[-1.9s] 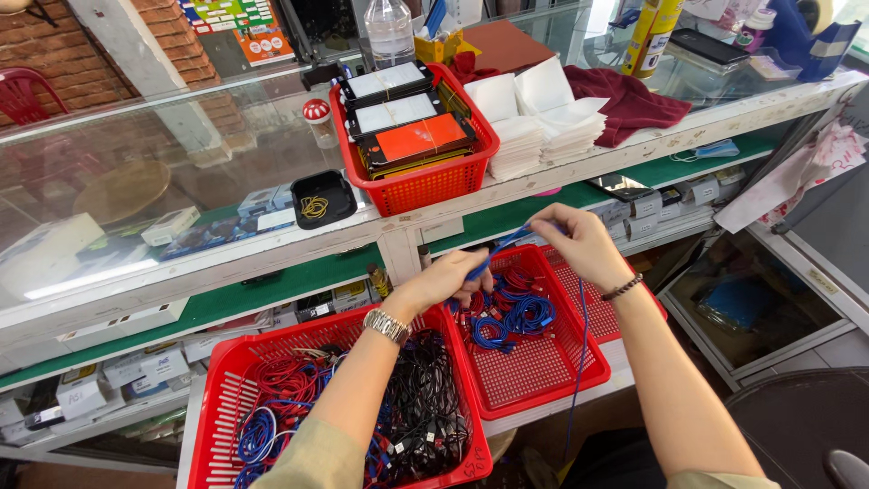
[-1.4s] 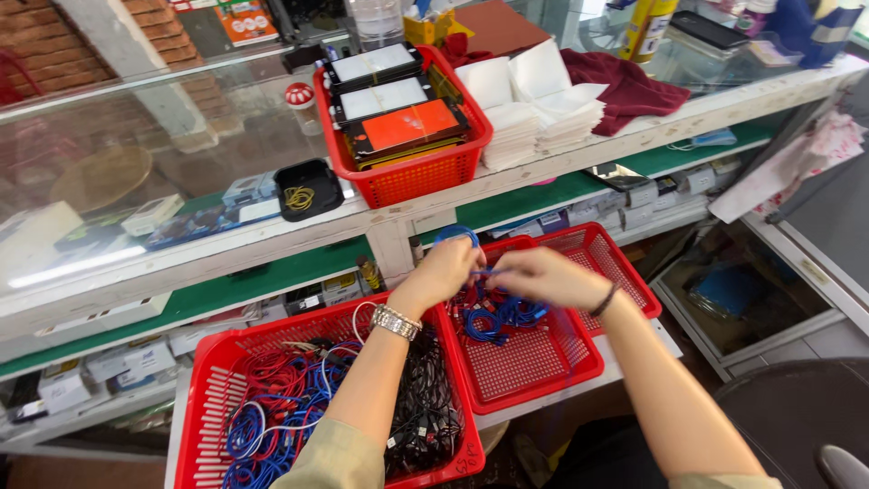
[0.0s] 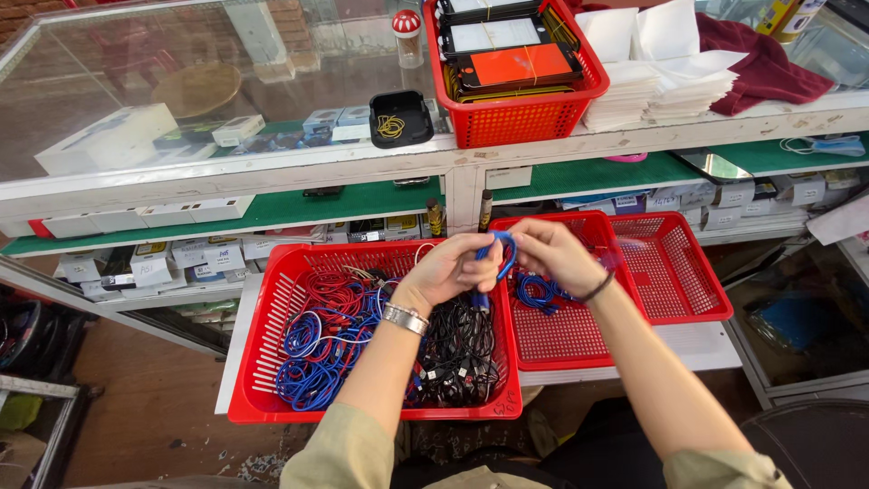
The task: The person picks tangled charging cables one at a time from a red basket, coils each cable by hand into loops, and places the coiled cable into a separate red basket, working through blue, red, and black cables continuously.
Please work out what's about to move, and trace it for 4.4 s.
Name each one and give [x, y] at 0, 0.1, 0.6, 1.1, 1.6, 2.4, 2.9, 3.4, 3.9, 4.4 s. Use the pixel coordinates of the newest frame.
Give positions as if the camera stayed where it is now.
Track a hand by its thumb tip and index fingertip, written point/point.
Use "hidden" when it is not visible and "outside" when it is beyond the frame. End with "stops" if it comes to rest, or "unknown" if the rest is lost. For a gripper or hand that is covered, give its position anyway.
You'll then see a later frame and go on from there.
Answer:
blue charging cable: [500, 255] [498, 247] [416, 224] [448, 216] [421, 218] [541, 287] [551, 304] [533, 319] [543, 311] [546, 301]
left hand: [488, 232]/[494, 261] [481, 218]/[492, 238] [448, 234]/[437, 241] [458, 184]/[474, 203] [449, 222]/[438, 239] [530, 260]/[528, 283] [555, 281]/[554, 304] [518, 325]/[512, 325] [541, 318]/[533, 312] [343, 297]/[343, 308]
right hand: [516, 236]/[503, 242] [509, 252]/[493, 257] [498, 270]/[491, 275] [418, 272]/[414, 257] [460, 303]/[451, 309] [555, 290]/[537, 297] [557, 302]/[543, 295] [524, 307]/[520, 297] [527, 296]/[528, 280] [466, 271]/[466, 273]

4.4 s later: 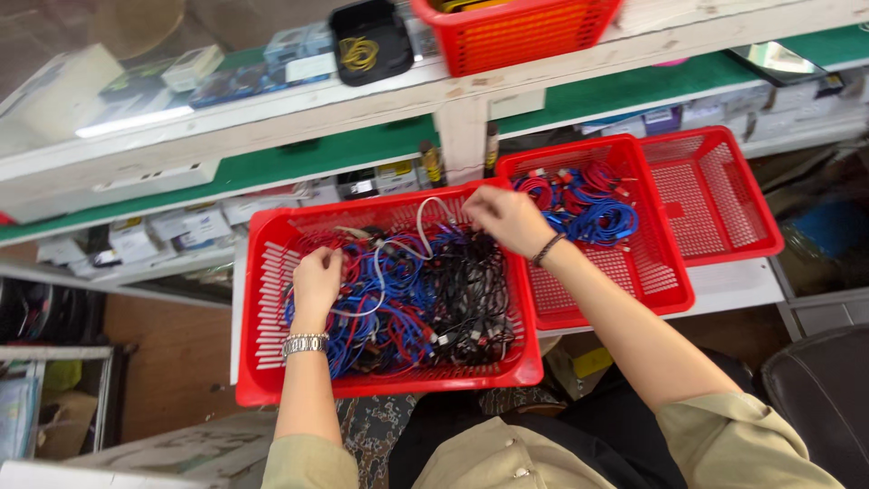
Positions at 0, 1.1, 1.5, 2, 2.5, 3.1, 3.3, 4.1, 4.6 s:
red charging cable: hidden [407, 203] [517, 197] [564, 206] [647, 196] [636, 226] [611, 222] [673, 243] [656, 228]
left hand: [338, 249]/[341, 260] [392, 183]/[400, 187] [509, 161]/[517, 175] [537, 177]/[542, 189] [433, 234]/[413, 219] [597, 199]/[597, 191] [577, 214]/[574, 198] [615, 177]/[620, 211] [593, 210]/[590, 237]
right hand: [471, 211]/[471, 212] [438, 252]/[430, 232] [542, 251]/[527, 230] [618, 200]/[605, 193] [705, 157]/[687, 151] [692, 261]/[672, 262] [755, 218]/[756, 214] [718, 217]/[696, 191] [744, 174]/[732, 146]

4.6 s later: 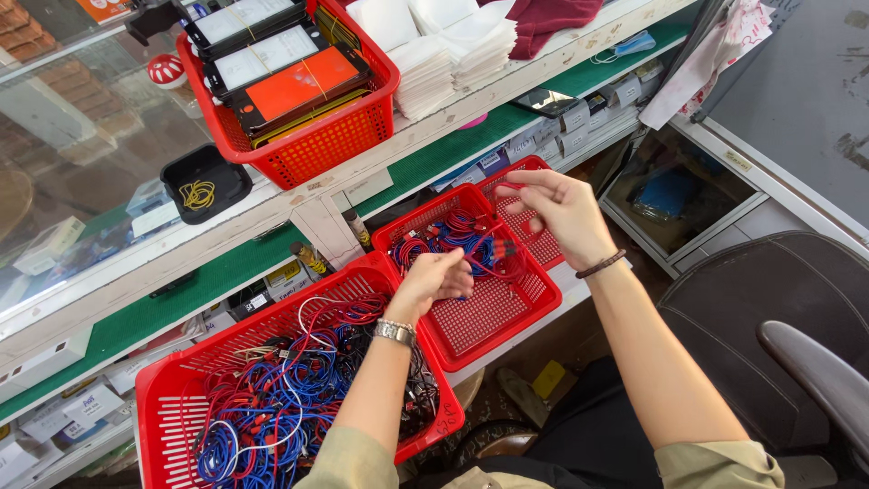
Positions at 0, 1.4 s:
red charging cable: [500, 247] [440, 232]
left hand: [456, 249]/[464, 272] [409, 243]/[418, 263]
right hand: [525, 190]/[511, 174] [550, 160]/[555, 154]

